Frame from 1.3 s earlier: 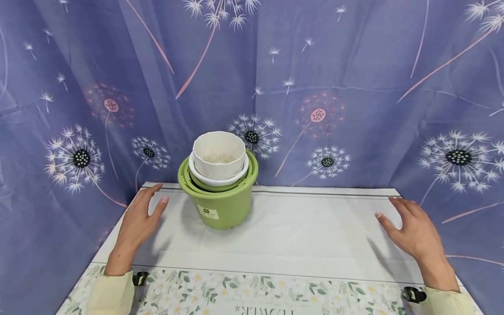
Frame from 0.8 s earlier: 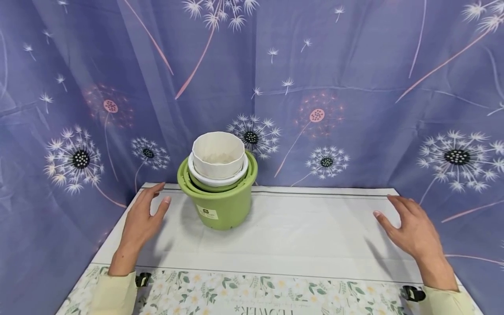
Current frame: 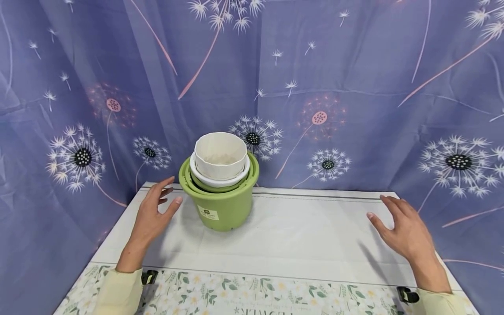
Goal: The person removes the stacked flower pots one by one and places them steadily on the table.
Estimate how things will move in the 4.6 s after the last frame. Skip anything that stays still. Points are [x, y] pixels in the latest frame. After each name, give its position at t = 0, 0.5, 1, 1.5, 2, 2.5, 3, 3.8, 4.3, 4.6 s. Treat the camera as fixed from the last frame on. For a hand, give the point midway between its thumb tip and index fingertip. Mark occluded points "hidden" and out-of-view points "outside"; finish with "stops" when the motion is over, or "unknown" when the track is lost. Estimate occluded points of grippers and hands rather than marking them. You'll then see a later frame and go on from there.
left hand: [179, 188] [187, 186] [191, 187] stops
right hand: [379, 205] [376, 203] [371, 201] [364, 198] [351, 194] [340, 190] [328, 186] [315, 184] [305, 183] [299, 182]

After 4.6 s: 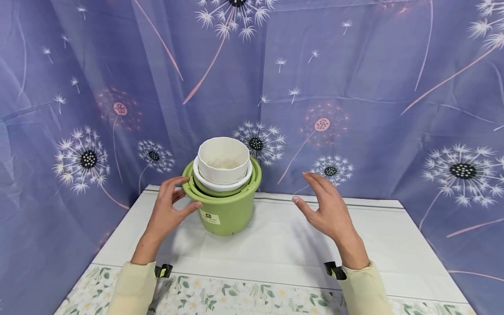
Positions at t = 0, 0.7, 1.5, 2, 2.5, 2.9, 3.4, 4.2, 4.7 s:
right hand: [301, 187] [287, 184] [274, 182] [266, 178] [258, 176] [252, 171] [244, 167] [238, 169] [237, 173]

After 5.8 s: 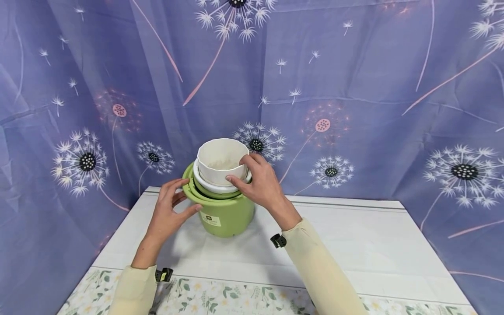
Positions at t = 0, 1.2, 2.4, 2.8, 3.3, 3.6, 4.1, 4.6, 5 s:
white faceted flower pot: [223, 163] [226, 152] [248, 143] [257, 143] [265, 144] [271, 146] [282, 148] [289, 152] [294, 156]
right hand: [237, 172] [239, 161] [260, 157] [269, 158] [278, 162] [283, 164] [293, 167] [300, 171] [303, 174]

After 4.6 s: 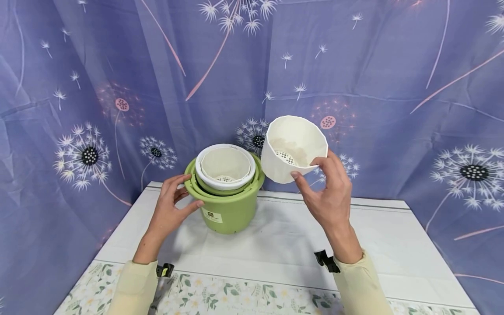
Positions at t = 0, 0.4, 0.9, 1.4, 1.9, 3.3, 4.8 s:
white faceted flower pot: [294, 150] [298, 154] [301, 160] [304, 165] [306, 172] [300, 186] [296, 197]
right hand: [304, 169] [308, 172] [311, 178] [315, 183] [316, 188] [310, 200] [306, 209]

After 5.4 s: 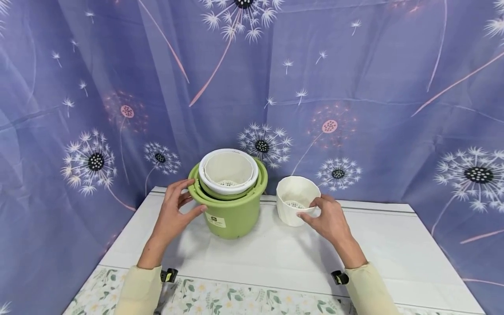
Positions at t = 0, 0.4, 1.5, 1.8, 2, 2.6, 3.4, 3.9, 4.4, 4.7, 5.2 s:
right hand: [308, 212] [308, 210] [310, 206] [310, 206] [311, 205] [308, 198] [293, 194] [286, 191] [277, 188] [271, 187] [264, 185]

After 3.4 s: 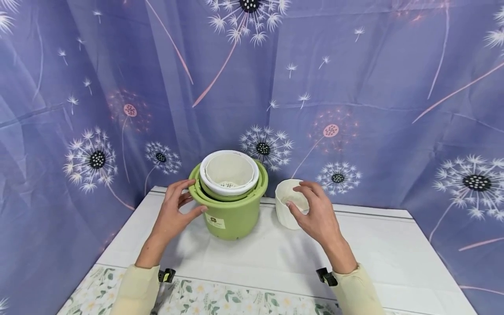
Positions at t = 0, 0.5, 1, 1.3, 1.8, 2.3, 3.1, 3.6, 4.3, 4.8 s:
right hand: [294, 197] [286, 194] [278, 190] [272, 189] [265, 187] [256, 186] [243, 188] stops

